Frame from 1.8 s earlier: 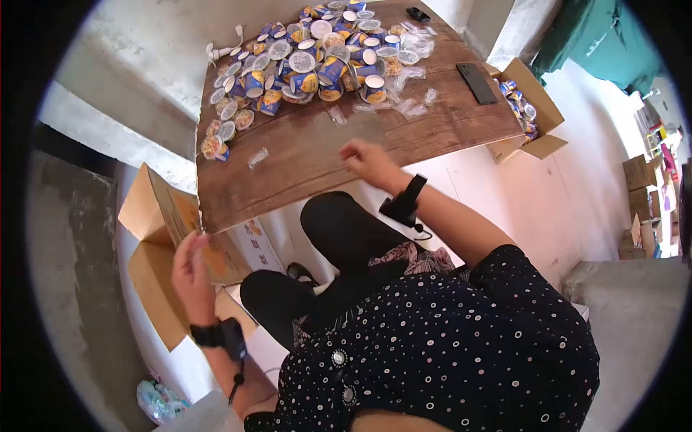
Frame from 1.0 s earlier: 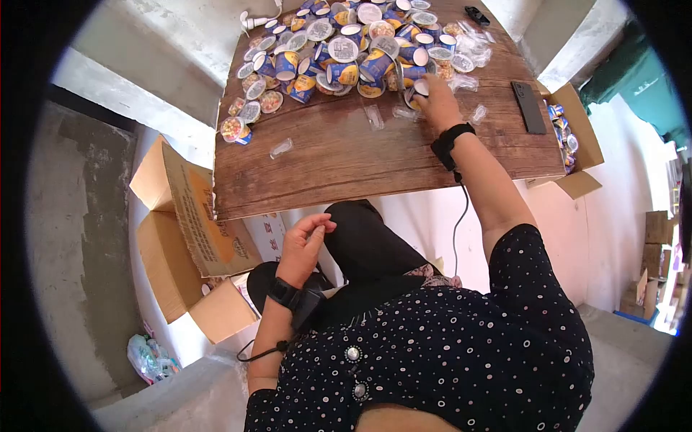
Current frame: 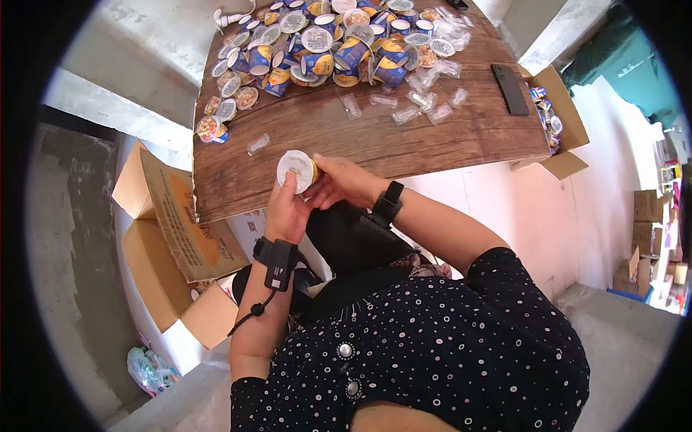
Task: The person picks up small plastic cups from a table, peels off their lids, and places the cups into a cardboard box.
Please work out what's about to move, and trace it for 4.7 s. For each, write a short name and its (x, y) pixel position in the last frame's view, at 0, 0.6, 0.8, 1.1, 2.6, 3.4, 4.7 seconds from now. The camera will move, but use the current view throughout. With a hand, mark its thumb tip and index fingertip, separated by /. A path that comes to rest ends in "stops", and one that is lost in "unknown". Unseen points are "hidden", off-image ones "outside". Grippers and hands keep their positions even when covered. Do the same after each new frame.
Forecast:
blue and yellow cup: (298, 172) (289, 175) (283, 170) (282, 162) (247, 180) stops
clear cereal topping container: (426, 57) (426, 57) (426, 57) (424, 58) (247, 191) (270, 187) (281, 194)
small wrapped plastic spoon: (405, 114) (398, 114) (396, 118) (394, 121) hidden (274, 184) (284, 194)
left hand: (287, 171)/(302, 159) (287, 173)/(286, 159) (281, 169)/(281, 160) (275, 166)/(277, 159) (244, 196)/(240, 177) (274, 200)/(263, 170) (278, 193)/(279, 175)
right hand: (316, 156)/(304, 178) (410, 115)/(405, 111) (405, 114)/(404, 114) (412, 70)/(418, 64) (390, 126)/(391, 118) (281, 167)/(282, 161) (285, 196)/(281, 175)

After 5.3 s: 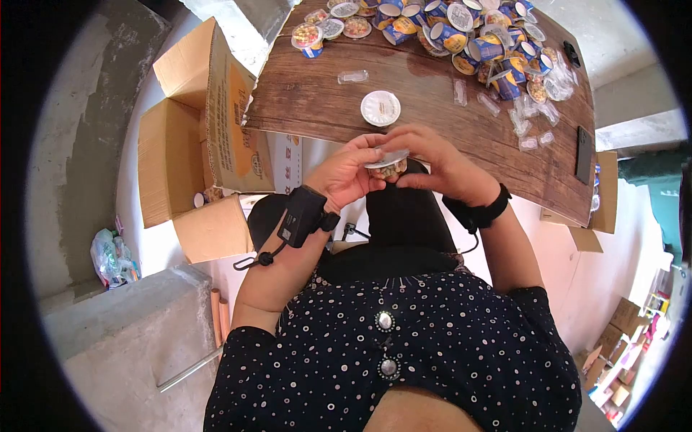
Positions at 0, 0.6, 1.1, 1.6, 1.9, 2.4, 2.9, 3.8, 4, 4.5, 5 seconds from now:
blue and yellow cup: (381, 109) (381, 109) (376, 107) (376, 107) (377, 106) (370, 108) (358, 117) (292, 158) (286, 162) (211, 231) (171, 238)
clear cereal topping container: (386, 165) (388, 96) (385, 95) (382, 102) (381, 102) (379, 105) (383, 102) (357, 119) (349, 116) (317, 150) (260, 195)
left hand: (380, 147)/(391, 140) (354, 108)/(356, 104) (363, 107)/(366, 99) (362, 105)/(365, 97) (365, 103)/(370, 93) (367, 104)/(371, 96) (368, 105)/(371, 94) (312, 122)/(353, 118) (308, 125)/(342, 116) (277, 173)/(303, 139) (284, 226)/(258, 164)
right hand: (401, 180)/(392, 155) (392, 95)/(391, 100) (390, 92)/(398, 95) (386, 96)/(396, 93) (384, 101)/(391, 92) (384, 101)/(393, 94) (382, 101)/(378, 98) (376, 110)/(358, 112) (357, 133)/(361, 103) (330, 185)/(330, 117) (280, 222)/(241, 162)

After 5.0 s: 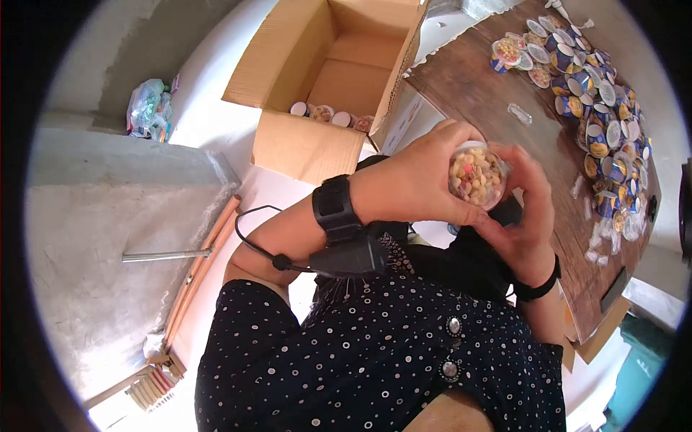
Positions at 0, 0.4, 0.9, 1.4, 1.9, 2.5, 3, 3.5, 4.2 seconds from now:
blue and yellow cup: (474, 176) (337, 59) (313, 84) (315, 92) (315, 97) (314, 95) (309, 92) (302, 91) (311, 95)
clear cereal topping container: (477, 177) (328, 37) (313, 78) (315, 90) (314, 95) (314, 93) (309, 89) (302, 89) (310, 93)
left hand: (476, 219)/(483, 148) (327, 35)/(334, 37) (318, 88)/(315, 72) (312, 92)/(321, 80) (311, 95)/(320, 86) (313, 93)/(321, 83) (297, 89)/(304, 75) (293, 100)/(298, 96) (301, 97)/(306, 96)
right hand: (469, 211)/(511, 148) (506, 187)/(515, 156) (496, 194)/(496, 180) (498, 191)/(497, 179) (499, 190)/(499, 178) (496, 190)/(494, 180) (405, 71)/(395, 67) (299, 55)/(300, 53) (314, 90)/(316, 85)

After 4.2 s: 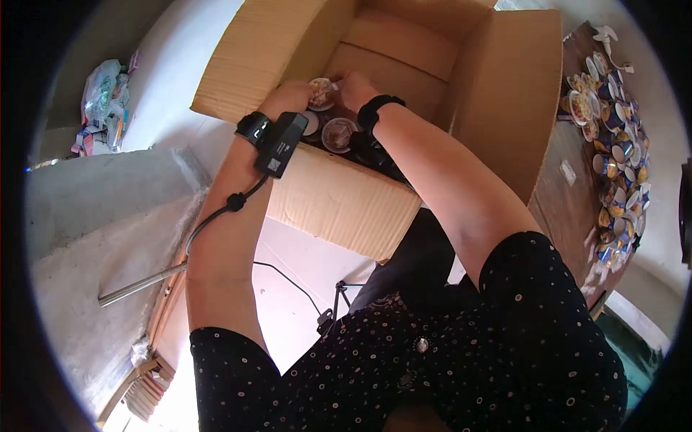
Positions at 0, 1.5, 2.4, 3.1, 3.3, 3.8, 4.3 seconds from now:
blue cup with clear cereal top: (576, 107) (576, 107) (576, 107) (576, 113) (585, 156) (553, 273) (556, 282)
left hand: (308, 101)/(315, 98) (296, 89)/(306, 92) (553, 289)/(562, 274) (542, 259)/(544, 245) (554, 252)/(548, 225) (559, 293)/(568, 260) (556, 304)/(571, 262)
right hand: (328, 92)/(330, 82) (327, 84)/(326, 83) (586, 192)/(583, 184) (587, 114)/(576, 112) (603, 172)/(588, 155) (566, 285)/(561, 253) (573, 306)/(558, 260)

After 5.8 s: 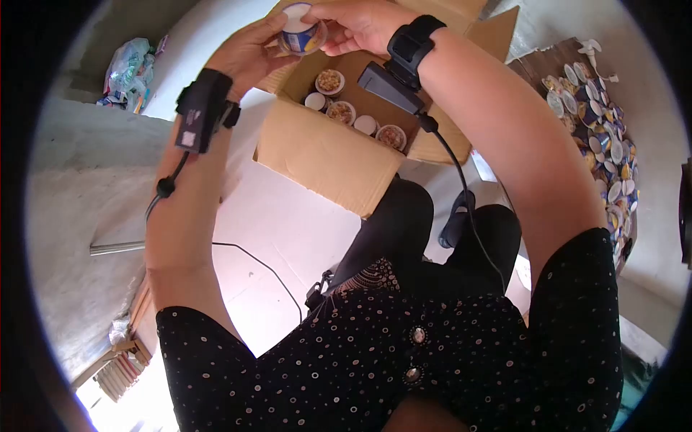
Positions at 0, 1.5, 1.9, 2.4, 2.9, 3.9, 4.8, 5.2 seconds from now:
blue cup with clear cereal top: (302, 29) (354, 92) (353, 92) (353, 94) (354, 92) (362, 94) stops
blue and yellow cup: (614, 227) (614, 227) (614, 227) (614, 227) (614, 227) (614, 227) (610, 224) (600, 215)
left hand: (282, 15)/(299, 16) (327, 81)/(333, 80) (329, 80)/(333, 80) (330, 82)/(335, 81) (325, 80)/(330, 77) (510, 171)/(515, 165) (527, 227)/(527, 220) (521, 224)/(521, 219)
right hand: (299, 19)/(307, 28) (357, 93)/(367, 101) (356, 92)/(369, 101) (354, 92)/(367, 102) (353, 91)/(370, 97) (558, 177)/(551, 172) (614, 232)/(619, 234) (604, 228)/(605, 225)

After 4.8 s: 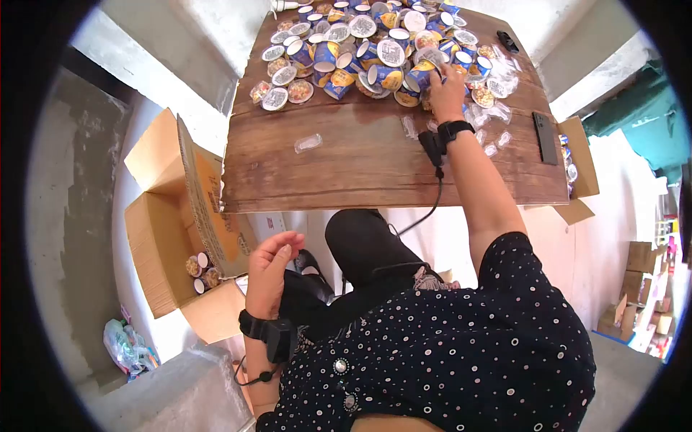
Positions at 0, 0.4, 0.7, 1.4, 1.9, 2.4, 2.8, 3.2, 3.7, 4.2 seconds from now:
blue and yellow cup: (424, 75) (380, 102) (343, 159) stops
clear cereal topping container: hidden hidden (428, 100) (433, 98) (374, 133) (268, 233) (261, 236) (265, 235) (282, 240) (303, 230)
small wrapped plastic spoon: (308, 143) (308, 143) (308, 143) (308, 143) (308, 143) (301, 145) (300, 153) (298, 163) (291, 220) (308, 215)
left hand: (288, 246)/(294, 234) (287, 247)/(295, 236) (289, 250)/(296, 238) (302, 244)/(307, 235) (305, 230)/(311, 217) (273, 237)/(263, 212) (265, 237)/(257, 215) (262, 234)/(260, 214) (285, 236)/(278, 215) (311, 231)/(299, 205)
right hand: (434, 72)/(443, 64) (398, 99)/(395, 97) (361, 175)/(357, 167) (440, 112)/(445, 110) (389, 153)/(392, 148) (301, 152)/(300, 142) (298, 141)/(304, 136) (284, 171)/(287, 167) (292, 224)/(297, 214) (307, 218)/(307, 205)

